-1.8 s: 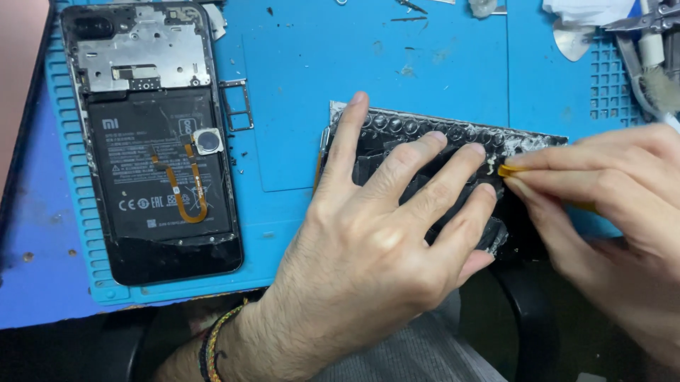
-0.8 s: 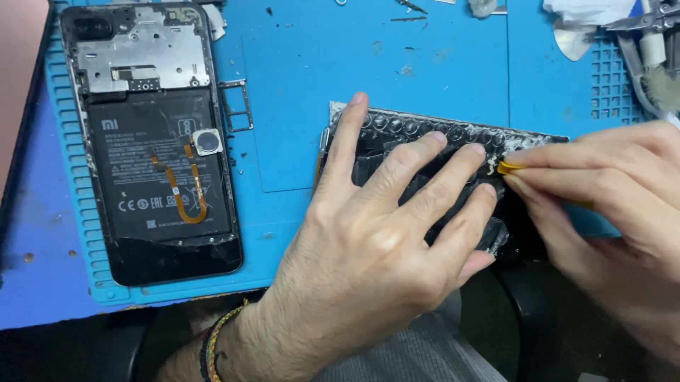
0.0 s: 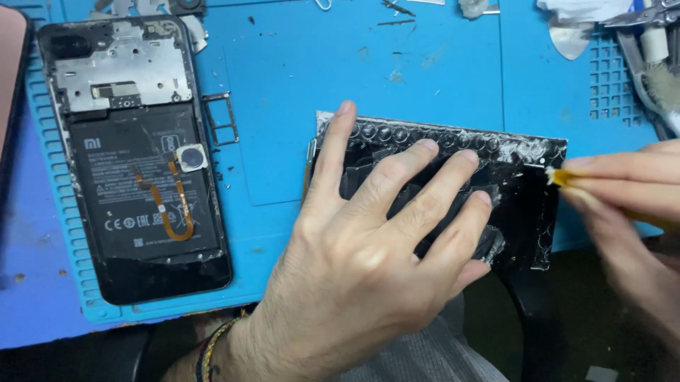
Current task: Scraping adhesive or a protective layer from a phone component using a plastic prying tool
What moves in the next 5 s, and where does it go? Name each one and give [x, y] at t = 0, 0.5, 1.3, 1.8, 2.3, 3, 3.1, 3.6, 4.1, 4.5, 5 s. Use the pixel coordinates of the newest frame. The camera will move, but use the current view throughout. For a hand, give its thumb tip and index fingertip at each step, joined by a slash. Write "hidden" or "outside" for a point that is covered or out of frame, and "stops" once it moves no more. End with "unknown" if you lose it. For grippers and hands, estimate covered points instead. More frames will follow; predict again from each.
yellow plastic pry tool: [561, 177] [528, 162] [512, 173] [521, 220] [499, 206] [501, 212] [496, 208] [501, 196] [498, 201] [506, 204] [492, 201]
left hand: [484, 251]/[476, 201] [500, 247]/[490, 194] [480, 261]/[496, 169] [479, 280]/[499, 135] [475, 272]/[479, 160] [475, 272]/[477, 169] [475, 271]/[478, 165] [482, 258]/[479, 165] [475, 262]/[474, 153] [474, 263]/[468, 151] [471, 265]/[464, 149]
right hand: [578, 206]/[571, 178] [544, 182]/[538, 165] [520, 183]/[524, 172] [521, 233]/[528, 218] [510, 221]/[515, 209] [504, 220]/[509, 214] [503, 221]/[506, 212] [508, 208]/[516, 200] [507, 209]/[511, 197] [515, 221]/[516, 204] [501, 217]/[503, 203]

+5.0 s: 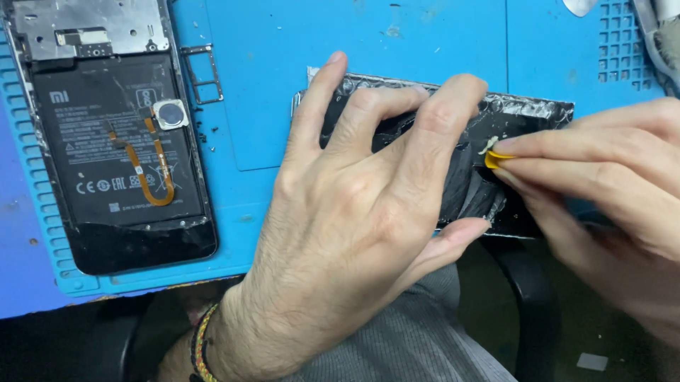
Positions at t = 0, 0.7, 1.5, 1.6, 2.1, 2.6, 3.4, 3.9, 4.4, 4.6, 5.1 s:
yellow plastic pry tool: [496, 159] [500, 166] [497, 167] [501, 167] [501, 166] [492, 164] [488, 166] [485, 163] [489, 164] [497, 174] [498, 172]
right hand: [506, 178]/[509, 161] [507, 180]/[512, 165] [502, 179]/[509, 172] [508, 180]/[511, 167] [510, 180]/[513, 166] [504, 182]/[506, 166] [497, 181]/[501, 170] [496, 180]/[501, 166] [495, 183]/[501, 167] [502, 186]/[505, 168] [509, 191]/[509, 173]

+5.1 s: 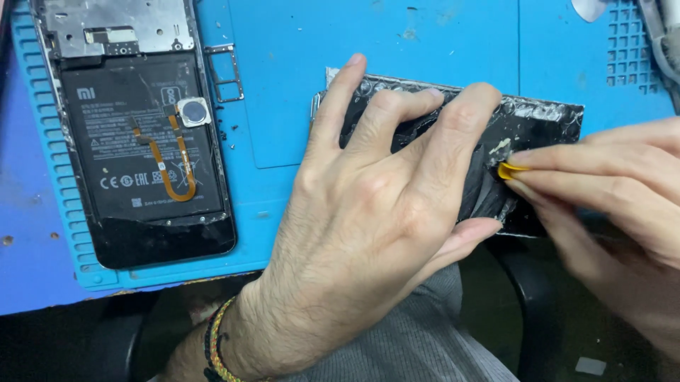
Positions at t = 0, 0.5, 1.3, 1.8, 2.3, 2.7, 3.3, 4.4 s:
yellow plastic pry tool: [508, 171] [505, 163] [507, 164] [500, 164] [497, 162] [522, 166] [517, 159] [516, 153]
left hand: [488, 235]/[487, 90] [494, 226]/[499, 100] stops
right hand: [518, 190]/[519, 172] [515, 176]/[520, 162] [513, 178]/[519, 163] [508, 180]/[515, 164] [505, 178]/[511, 163] [523, 183]/[527, 163] [518, 175]/[525, 160] [523, 170]/[530, 155]

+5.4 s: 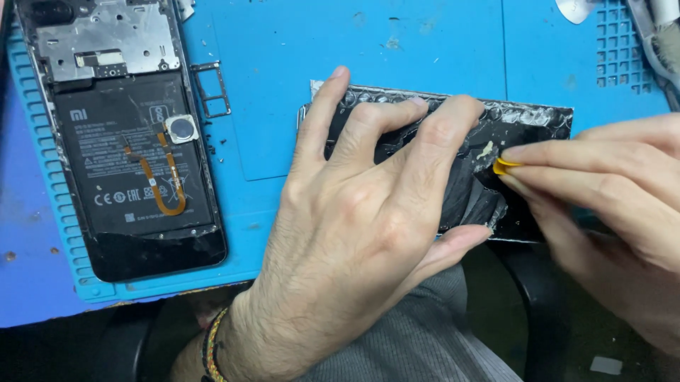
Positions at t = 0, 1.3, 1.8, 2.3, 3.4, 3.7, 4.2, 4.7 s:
yellow plastic pry tool: [503, 167] [510, 167] [506, 169] [500, 167] [512, 155] [519, 179] [529, 169] [504, 171]
left hand: [478, 237]/[470, 105] [480, 240]/[473, 108] [479, 241]/[472, 108] [480, 240]/[472, 109] [669, 253]/[515, 71] [670, 330]/[515, 111] [495, 246]/[485, 98] [482, 240]/[475, 109]
right hand: [509, 178]/[511, 162] [512, 179]/[515, 164] [509, 181]/[513, 167] [509, 181]/[511, 167] [524, 199]/[499, 159] [530, 211]/[507, 175] [539, 183]/[540, 173] [512, 179]/[518, 170]

